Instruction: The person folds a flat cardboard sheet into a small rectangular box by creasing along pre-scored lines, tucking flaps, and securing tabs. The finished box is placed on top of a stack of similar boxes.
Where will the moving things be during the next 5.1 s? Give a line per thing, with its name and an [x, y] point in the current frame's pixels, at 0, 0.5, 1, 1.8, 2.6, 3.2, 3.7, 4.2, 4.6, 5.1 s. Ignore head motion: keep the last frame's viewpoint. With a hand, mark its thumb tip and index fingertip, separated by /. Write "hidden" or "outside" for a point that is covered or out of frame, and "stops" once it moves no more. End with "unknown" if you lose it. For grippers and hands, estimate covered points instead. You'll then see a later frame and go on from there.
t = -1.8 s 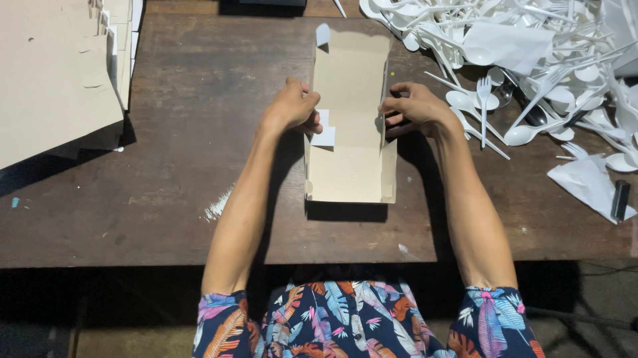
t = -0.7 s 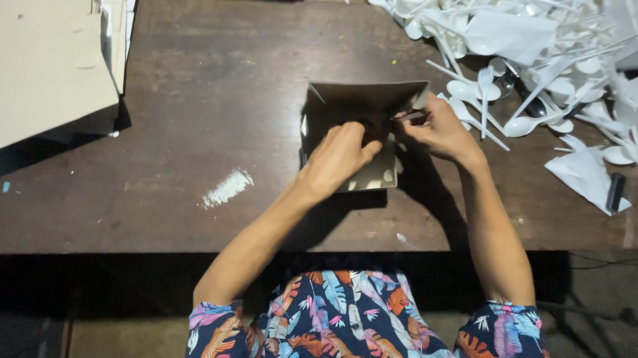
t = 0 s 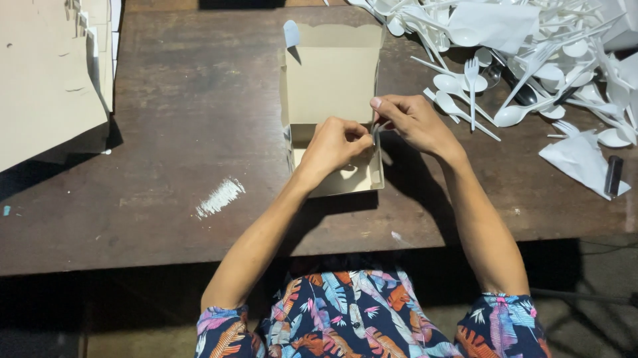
white cardboard box with tan interior: [333, 114] [335, 114] [335, 116] [341, 118] [345, 119] [348, 122] [347, 124] [344, 128] stops
left hand: [376, 142]/[372, 141] [380, 140]/[375, 138] [380, 142]/[374, 137] [382, 146]/[381, 140] [387, 151]/[387, 143] [382, 146]/[385, 145] [394, 151]/[392, 146] [390, 154]/[386, 148] [387, 150]/[386, 143] [388, 152]/[391, 141]
right hand: [378, 101]/[373, 118] [388, 138]/[387, 115] [384, 135]/[390, 115] [387, 145]/[386, 124] [388, 144]/[390, 124] [388, 150]/[390, 126] [391, 147]/[391, 124] [391, 148]/[391, 125] [398, 145]/[392, 127] [396, 145]/[395, 138]

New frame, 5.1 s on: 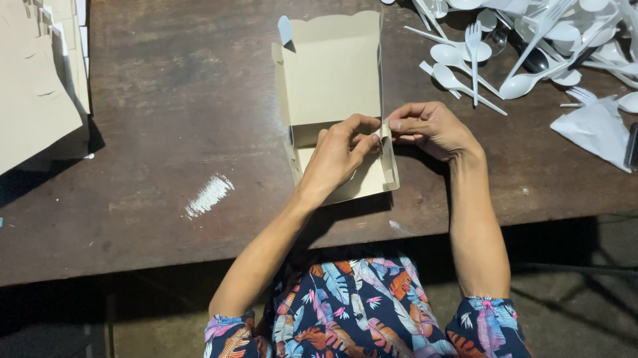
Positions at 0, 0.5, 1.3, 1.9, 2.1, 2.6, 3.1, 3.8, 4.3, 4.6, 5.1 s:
white cardboard box with tan interior: [337, 114] [339, 114] [344, 121] [346, 122] [342, 122] [335, 122] [336, 123] [336, 126] [332, 123] [326, 123] [327, 122]
left hand: [379, 138]/[383, 125] [378, 146]/[378, 134] [303, 168]/[294, 145] [298, 163]/[289, 148] [301, 162]/[288, 146] [296, 161]/[285, 142] [297, 162]/[289, 144] [298, 162]/[290, 148] [281, 155]/[285, 143] [287, 159]/[284, 143] [290, 160]/[283, 148]
right hand: [391, 127]/[390, 120] [387, 131]/[385, 113] [364, 112]/[384, 102] [298, 157]/[306, 150] [300, 153]/[310, 141] [298, 159]/[301, 158] [299, 168]/[295, 156] [302, 158]/[296, 156] [299, 155]/[300, 154] [293, 159]/[295, 159] [290, 162]/[298, 168]

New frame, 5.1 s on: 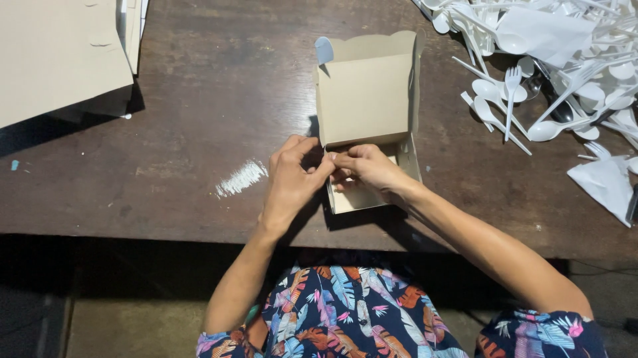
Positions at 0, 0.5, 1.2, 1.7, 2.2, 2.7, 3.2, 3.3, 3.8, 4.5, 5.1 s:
white cardboard box with tan interior: [370, 127] [370, 133] [380, 131] [385, 131] [384, 133] [383, 136] [378, 135] [379, 134] [380, 138] [393, 140] [388, 139]
left hand: [330, 156]/[324, 144] [326, 150]/[324, 135] [491, 51]/[444, 65] [460, 77]/[449, 78] [447, 80]/[446, 68] [439, 80]/[445, 70] [448, 83]/[448, 73] [448, 85]/[449, 73] [427, 96]/[423, 89] [359, 89]/[351, 76] [358, 85]/[355, 77]
right hand: [325, 159]/[328, 166] [409, 86]/[456, 49] [444, 75]/[454, 74] [454, 66]/[448, 71] [450, 74]/[444, 72] [454, 75]/[445, 74] [450, 83]/[445, 83] [448, 82]/[445, 82] [443, 82]/[448, 76] [384, 88]/[390, 85] [359, 96]/[365, 82]

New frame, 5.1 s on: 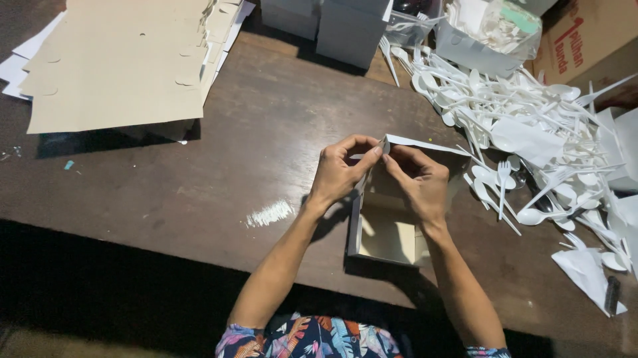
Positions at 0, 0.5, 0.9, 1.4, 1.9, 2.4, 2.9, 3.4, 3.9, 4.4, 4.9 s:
white cardboard box with tan interior: [401, 197] [400, 194] [399, 195] [400, 194] [398, 196] [398, 196] [399, 188] [395, 204] [383, 198] stops
left hand: [382, 150]/[380, 144] [381, 150]/[379, 146] [382, 150]/[380, 147] [380, 148]/[385, 143] [382, 163]/[376, 150] [386, 164]/[380, 138] [379, 152]/[380, 131] [356, 198]/[374, 175] [337, 222]/[358, 206] [355, 225]/[371, 194] [364, 233]/[369, 197]
right hand: [381, 159]/[387, 149] [382, 157]/[385, 150] [384, 154]/[384, 150] [392, 151]/[390, 145] [386, 157]/[385, 156] [382, 160]/[385, 158] [439, 188]/[469, 164] [432, 208]/[432, 188] [420, 223]/[419, 201] [413, 234]/[415, 211] [404, 242]/[417, 209]

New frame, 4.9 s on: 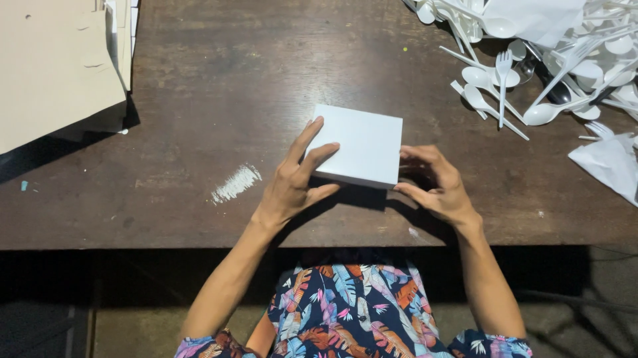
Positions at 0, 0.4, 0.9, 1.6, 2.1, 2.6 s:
white cardboard box with tan interior: [355, 145] [346, 138] [346, 134] [349, 130] [349, 127] [339, 122]
left hand: [345, 188]/[340, 148] [371, 177]/[377, 157] [372, 170]/[383, 151] [329, 144]/[302, 87] [286, 105]/[322, 92] [289, 76]/[298, 82]
right hand: [395, 185]/[403, 146] [387, 180]/[389, 173] [389, 174]/[400, 157] [407, 100]/[391, 77] [411, 80]/[371, 89] [397, 80]/[369, 78]

